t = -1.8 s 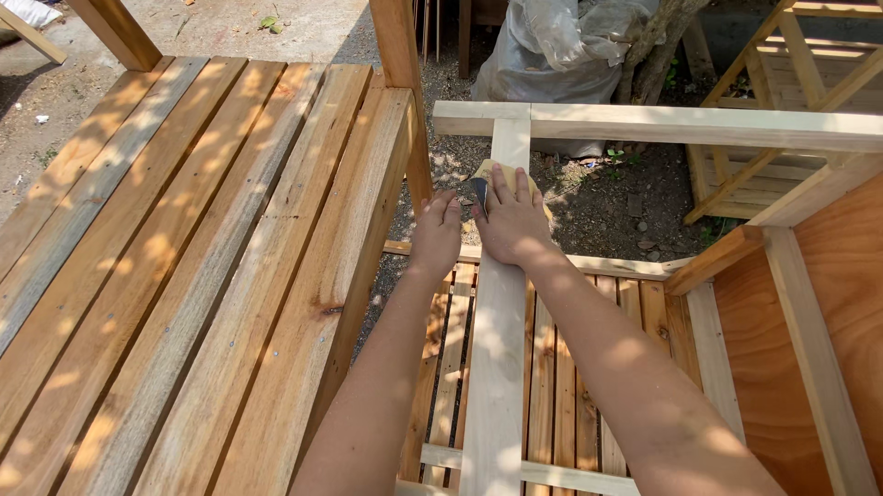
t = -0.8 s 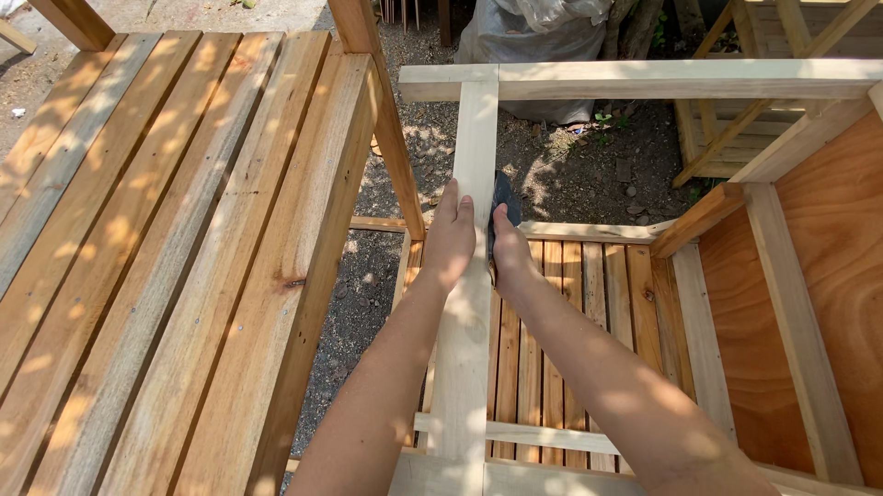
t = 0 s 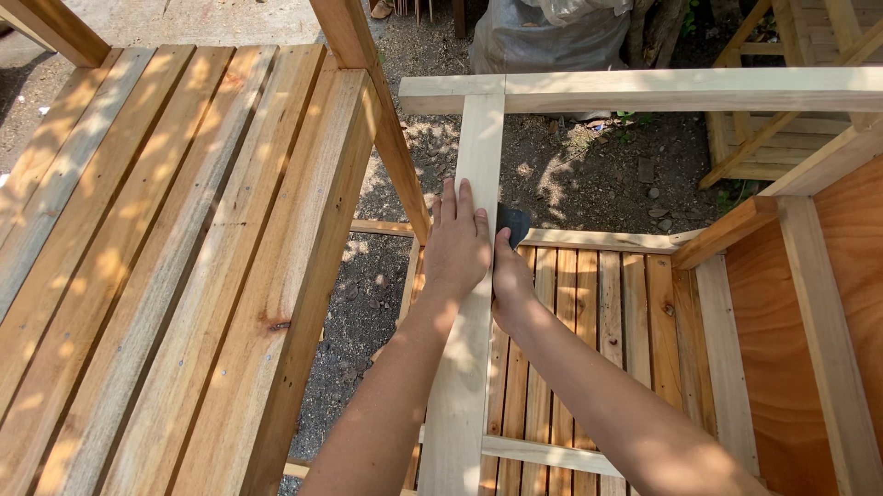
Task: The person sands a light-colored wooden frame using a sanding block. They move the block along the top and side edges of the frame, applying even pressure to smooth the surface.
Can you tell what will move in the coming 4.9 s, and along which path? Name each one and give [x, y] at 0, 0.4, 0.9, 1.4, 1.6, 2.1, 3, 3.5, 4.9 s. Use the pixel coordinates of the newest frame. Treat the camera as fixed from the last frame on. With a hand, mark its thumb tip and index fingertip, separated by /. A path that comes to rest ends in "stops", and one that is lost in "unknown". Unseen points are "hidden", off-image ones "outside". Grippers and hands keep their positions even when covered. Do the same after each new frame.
folded sandpaper sheet, dark grit with yellow back: [512, 225] [515, 245] [513, 244] [493, 232] [488, 239] [483, 229] [486, 232] [486, 239] [483, 252]
left hand: [479, 207]/[460, 177] [485, 210]/[466, 178] [485, 209]/[468, 178] [458, 213]/[436, 183] [456, 225]/[432, 196] [458, 231]/[431, 200] [457, 231]/[434, 199] stops
right hand: [503, 232]/[470, 236] [503, 239]/[471, 239] [505, 246]/[475, 245] [490, 236]/[450, 232] [478, 243]/[446, 251] [475, 247]/[444, 243] [476, 249]/[444, 245] [474, 250]/[444, 249] [474, 260]/[453, 261]

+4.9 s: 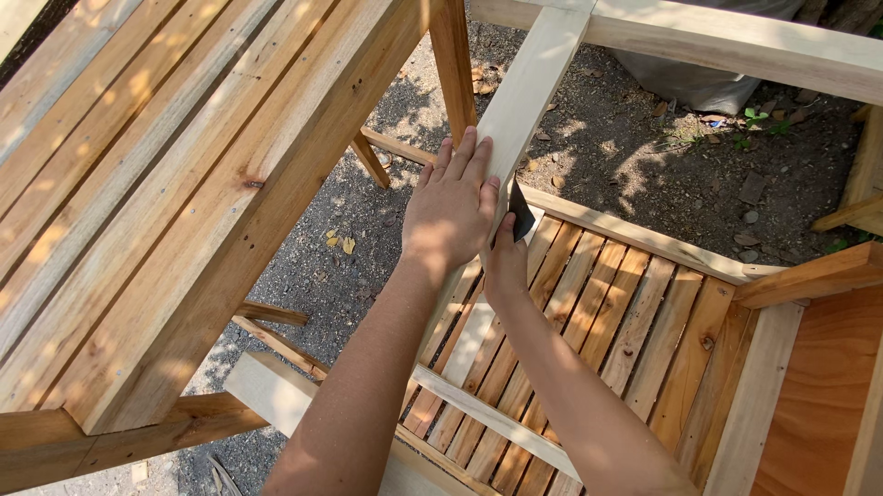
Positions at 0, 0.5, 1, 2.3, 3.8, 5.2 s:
folded sandpaper sheet, dark grit with yellow back: [520, 212] [525, 189] [530, 185] [531, 224] [525, 228] [511, 215]
right hand: [507, 217]/[487, 213] [517, 204]/[482, 187] [519, 200]/[488, 183] [521, 213]/[494, 206] [516, 219]/[489, 215] [506, 241]/[499, 201]

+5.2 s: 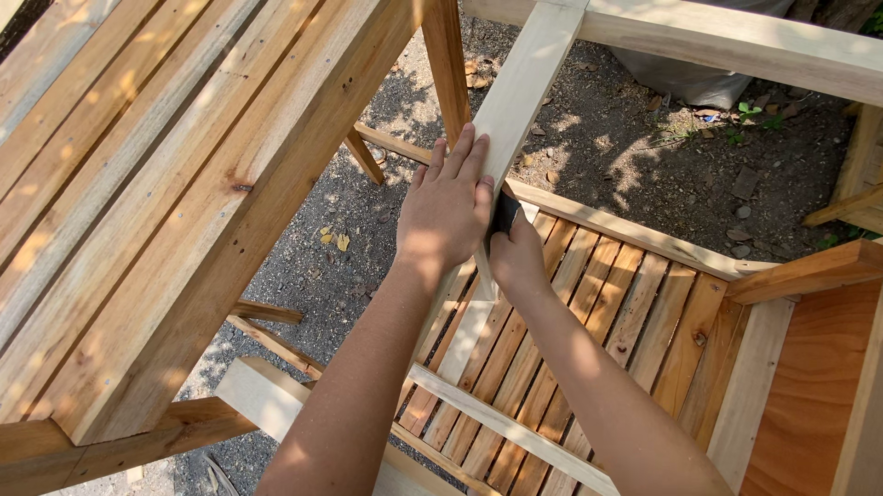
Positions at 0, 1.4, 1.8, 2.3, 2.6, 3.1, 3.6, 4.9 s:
folded sandpaper sheet, dark grit with yellow back: [505, 212] [534, 217] [527, 197] [512, 192] [506, 191] [498, 231] [498, 248] [490, 257]
left hand: [485, 179]/[479, 136] [517, 178]/[519, 132] [511, 176]/[514, 129] [497, 187]/[477, 145] [490, 213]/[472, 156] [514, 279]/[493, 238] [447, 249]/[461, 237] [447, 250]/[458, 240]
right hand: [500, 238]/[493, 198] [519, 205]/[495, 198] [514, 195]/[497, 187] [500, 195]/[471, 188] [487, 214]/[467, 203] [483, 243]/[477, 235] [491, 264]/[472, 221] [477, 271]/[463, 228]

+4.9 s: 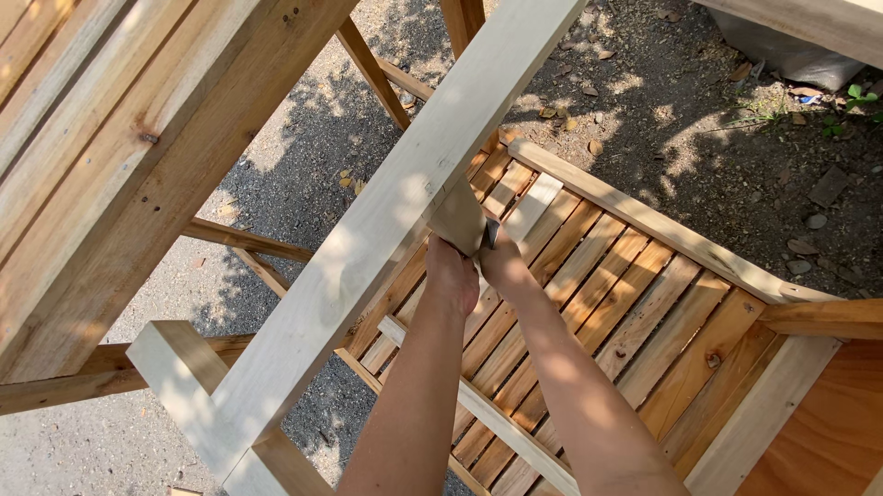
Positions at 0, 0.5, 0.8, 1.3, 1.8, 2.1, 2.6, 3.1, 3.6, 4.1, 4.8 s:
folded sandpaper sheet, dark grit with yellow back: [490, 234] [489, 231] [482, 226] [497, 215] [499, 200] [497, 212] [509, 192] [524, 183] [524, 209] [511, 225] [509, 228]
left hand: [444, 220]/[461, 210] [435, 230]/[457, 228] [429, 234]/[436, 235] [434, 223]/[454, 216] [475, 242]/[436, 235] [472, 266]/[428, 235] [472, 269]/[480, 220] [446, 209]/[455, 150] [457, 195]/[477, 140] [459, 185]/[479, 129] [465, 190]/[485, 134]
right hand: [472, 248]/[465, 198] [469, 243]/[473, 190] [479, 218]/[495, 182] [490, 206]/[457, 218] [493, 190]/[451, 215] [482, 195]/[452, 210] [494, 183]/[454, 186] [508, 171]/[475, 157] [503, 193]/[471, 171] [517, 200]/[483, 173] [501, 192]/[481, 182]

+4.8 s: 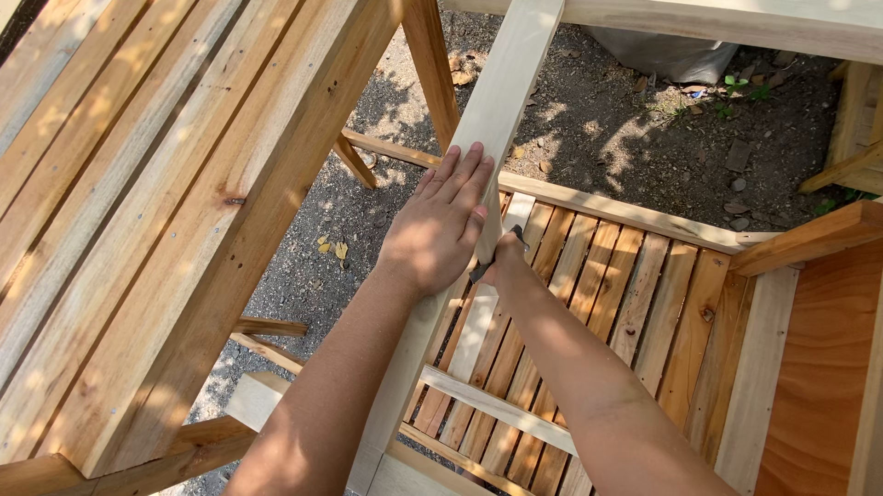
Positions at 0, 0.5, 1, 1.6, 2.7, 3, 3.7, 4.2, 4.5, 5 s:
folded sandpaper sheet, dark grit with yellow back: [505, 242] [521, 218] [528, 223] [509, 247] [520, 200] [515, 199] [534, 180] stops
left hand: [481, 205]/[484, 157] [488, 210]/[491, 159] [491, 208]/[494, 157] [491, 214]/[494, 163] [496, 199]/[502, 147] [498, 195]/[502, 146] [499, 194]/[507, 143] [501, 192]/[506, 145] [500, 191]/[508, 141] [499, 197]/[505, 148]
right hand: [491, 213]/[469, 209] [512, 211]/[478, 204] [501, 211]/[473, 203] [501, 222]/[474, 217] [503, 189]/[470, 185] [508, 194]/[485, 195] [516, 172]/[486, 165] [506, 229]/[481, 231] [514, 175]/[485, 170] [512, 231]/[485, 225]

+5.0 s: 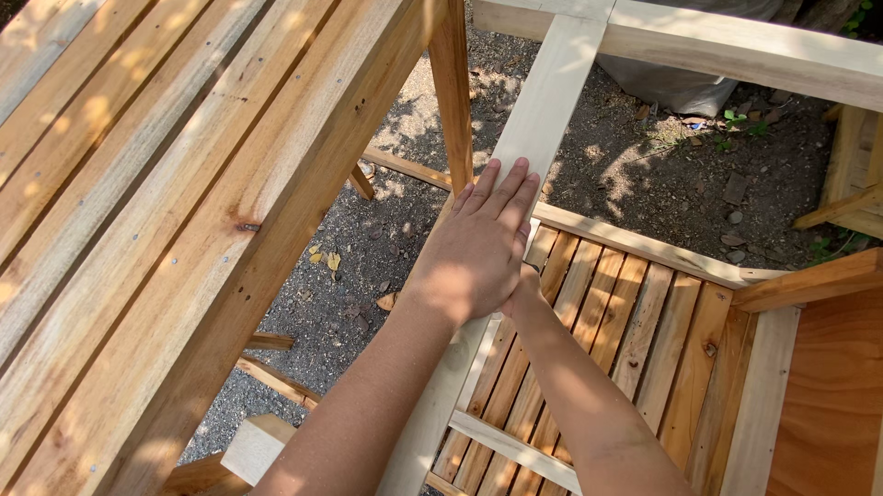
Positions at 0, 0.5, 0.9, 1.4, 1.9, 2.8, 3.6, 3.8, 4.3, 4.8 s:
folded sandpaper sheet, dark grit with yellow back: [547, 208] [546, 208] [544, 217] [557, 163] [538, 143] [590, 106] [607, 92] [607, 110] [613, 111] [620, 84]
left hand: [520, 226]/[528, 175] [520, 226]/[528, 176] [522, 209]/[524, 164] [519, 196]/[515, 150] [501, 178]/[490, 131] [516, 169]/[503, 130] [540, 140]/[519, 106] [544, 143]/[521, 110] [549, 141]/[527, 113] [558, 122]/[534, 94]
right hand: [518, 254]/[490, 246] [532, 202]/[506, 192] [537, 213]/[504, 205] [550, 163]/[534, 146] [514, 162]/[533, 129] [519, 101]/[542, 66] [529, 77]/[552, 43] [526, 90]/[554, 58] [545, 98]/[561, 69] [549, 83]/[559, 56]

